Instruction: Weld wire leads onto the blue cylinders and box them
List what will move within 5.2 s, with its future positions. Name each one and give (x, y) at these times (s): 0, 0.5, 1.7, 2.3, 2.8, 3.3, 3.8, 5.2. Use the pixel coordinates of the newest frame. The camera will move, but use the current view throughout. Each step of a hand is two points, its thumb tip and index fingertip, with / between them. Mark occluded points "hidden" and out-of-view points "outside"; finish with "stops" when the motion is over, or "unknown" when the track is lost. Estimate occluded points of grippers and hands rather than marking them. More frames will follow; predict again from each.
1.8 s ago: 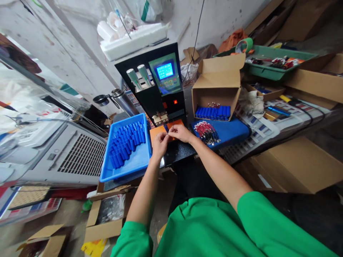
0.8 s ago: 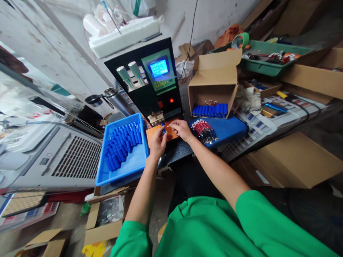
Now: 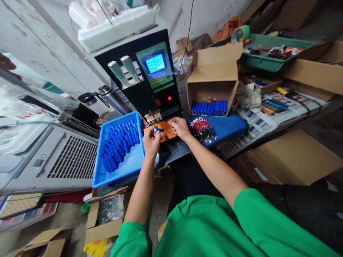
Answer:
blue cylindrical battery: (158, 131) (159, 129) (159, 128) (159, 128) (159, 128) (159, 128) (164, 129) (214, 103)
red and black wire lead: (167, 126) (166, 125) (161, 124) (160, 123) (160, 123) (165, 125) (169, 127) hidden
left hand: (159, 130)/(158, 128) (162, 129)/(163, 126) (162, 129)/(162, 124) (162, 129)/(163, 124) (162, 129)/(162, 124) (162, 129)/(163, 124) (165, 130)/(164, 126) (167, 131)/(167, 131)
right hand: (166, 120)/(170, 124) (165, 121)/(170, 124) (158, 122)/(163, 126) stops

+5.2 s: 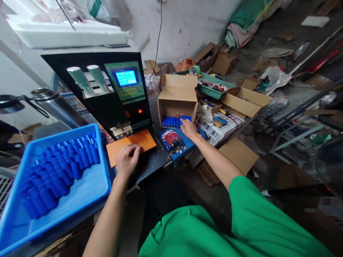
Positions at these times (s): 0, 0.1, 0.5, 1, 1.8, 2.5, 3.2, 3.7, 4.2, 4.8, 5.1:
red and black wire lead: hidden hidden hidden hidden (177, 127) (151, 152) (149, 154) (143, 158) (136, 153) (138, 151) (143, 146)
left hand: (139, 147)/(140, 148) (139, 147)/(139, 148) (140, 146)/(140, 148) (140, 147)/(140, 148) (140, 148)/(139, 147) (148, 156)/(148, 155) (147, 157)/(148, 157) (144, 159)/(144, 163) (109, 166)/(110, 166) (82, 175)/(77, 176) (116, 153)/(112, 153)
right hand: (182, 125)/(180, 119) (182, 125)/(180, 123) (176, 132)/(179, 135) (172, 141)/(170, 142) (174, 120)/(177, 124) (150, 145)/(155, 147) (150, 148)/(153, 149) (141, 158)/(145, 158) (134, 153)/(139, 154) (137, 150)/(140, 151) (140, 142)/(144, 145)

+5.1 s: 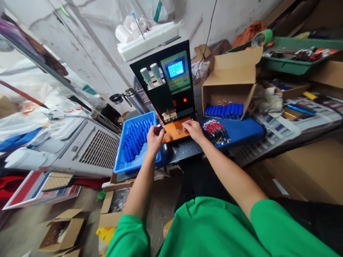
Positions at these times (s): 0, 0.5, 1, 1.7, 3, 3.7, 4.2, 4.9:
blue cylindrical battery: (158, 130) (174, 124) (173, 125) (172, 125) (172, 124) (174, 125) (174, 125) (175, 129)
red and black wire lead: (183, 126) (181, 124) (176, 122) (175, 121) (177, 124) (181, 126) (177, 130) (181, 123)
left hand: (163, 129)/(161, 129) (177, 126)/(177, 126) (177, 126)/(177, 123) (176, 126)/(176, 124) (176, 126)/(176, 125) (178, 135)/(179, 136) (177, 133)/(177, 134) (177, 130)/(177, 125)
right hand: (181, 123)/(184, 126) (181, 122)/(184, 125) (176, 120)/(176, 122) (174, 121)/(175, 122) (175, 124)/(182, 128) (179, 122)/(184, 127) (176, 130)/(178, 131) (181, 120)/(184, 124)

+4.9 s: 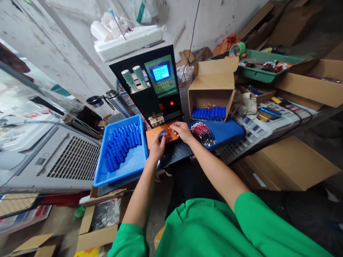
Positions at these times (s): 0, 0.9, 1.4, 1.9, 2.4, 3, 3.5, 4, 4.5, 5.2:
blue cylindrical battery: (163, 134) (161, 130) (161, 130) (161, 131) (161, 130) (161, 131) (162, 131) (167, 131) (209, 109) (208, 109)
red and black wire lead: (169, 128) (166, 127) (163, 126) (163, 127) (163, 127) (164, 127) (166, 129) (173, 129) hidden hidden
right hand: (169, 125)/(172, 129) (164, 124)/(169, 128) (161, 125)/(164, 127) unknown

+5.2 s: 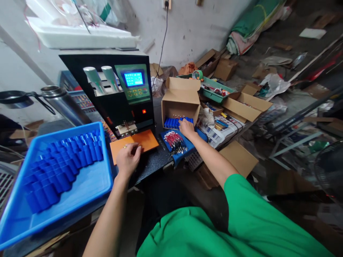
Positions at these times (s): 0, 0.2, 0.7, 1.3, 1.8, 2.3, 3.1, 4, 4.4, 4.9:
blue cylindrical battery: hidden hidden hidden hidden hidden hidden hidden (94, 162) (125, 149) (135, 144)
red and black wire lead: hidden hidden hidden (181, 123) (177, 125) (155, 148) (140, 153) (141, 150) (141, 148) (142, 143)
left hand: (140, 146)/(139, 145) (140, 146)/(139, 146) (140, 145)/(139, 146) (140, 146)/(139, 146) (141, 146)/(139, 145) (154, 152)/(154, 153) (118, 163)/(120, 162) (101, 165)/(97, 159) (132, 148)/(128, 145) (141, 144)/(139, 144)
right hand: (180, 126)/(179, 123) (180, 125)/(178, 121) (174, 132)/(174, 135) (178, 117)/(180, 120) (174, 117)/(176, 122) (153, 136)/(155, 139) (141, 153)/(143, 155) (141, 150)/(143, 151) (141, 147)/(143, 149) (143, 140)/(144, 143)

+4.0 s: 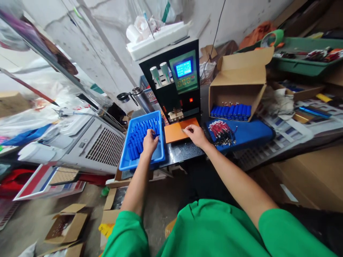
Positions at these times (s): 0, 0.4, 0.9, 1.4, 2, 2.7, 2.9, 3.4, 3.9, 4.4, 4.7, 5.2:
blue cylindrical battery: (153, 133) (172, 127) (179, 124) (178, 124) (178, 123) (178, 123) (178, 123) (180, 122) (181, 123) (181, 123) (181, 123) (180, 126)
red and black wire lead: (184, 130) (184, 128) (185, 124) (181, 121) (180, 120) (180, 120) (181, 120) (184, 122) (186, 124) (183, 127) (186, 123) (186, 121)
left hand: (157, 137)/(155, 132) (177, 128)/(175, 124) (184, 125)/(183, 125) (183, 125)/(182, 125) (182, 125)/(182, 124) (182, 124)/(182, 122) (182, 124)/(182, 123) (182, 125)/(180, 122) (181, 133)/(181, 134) (183, 128)/(182, 130) (186, 131)/(185, 125) (184, 128)/(182, 122)
right hand: (184, 130)/(185, 131) (184, 127)/(185, 129) (186, 121)/(187, 125) (181, 119)/(181, 122) (179, 118)/(180, 122) (180, 120)/(181, 122) (181, 122)/(183, 123) (183, 121)/(188, 126) (184, 120)/(189, 126) (183, 126)/(184, 127) (185, 120)/(188, 124) (186, 117)/(189, 121)

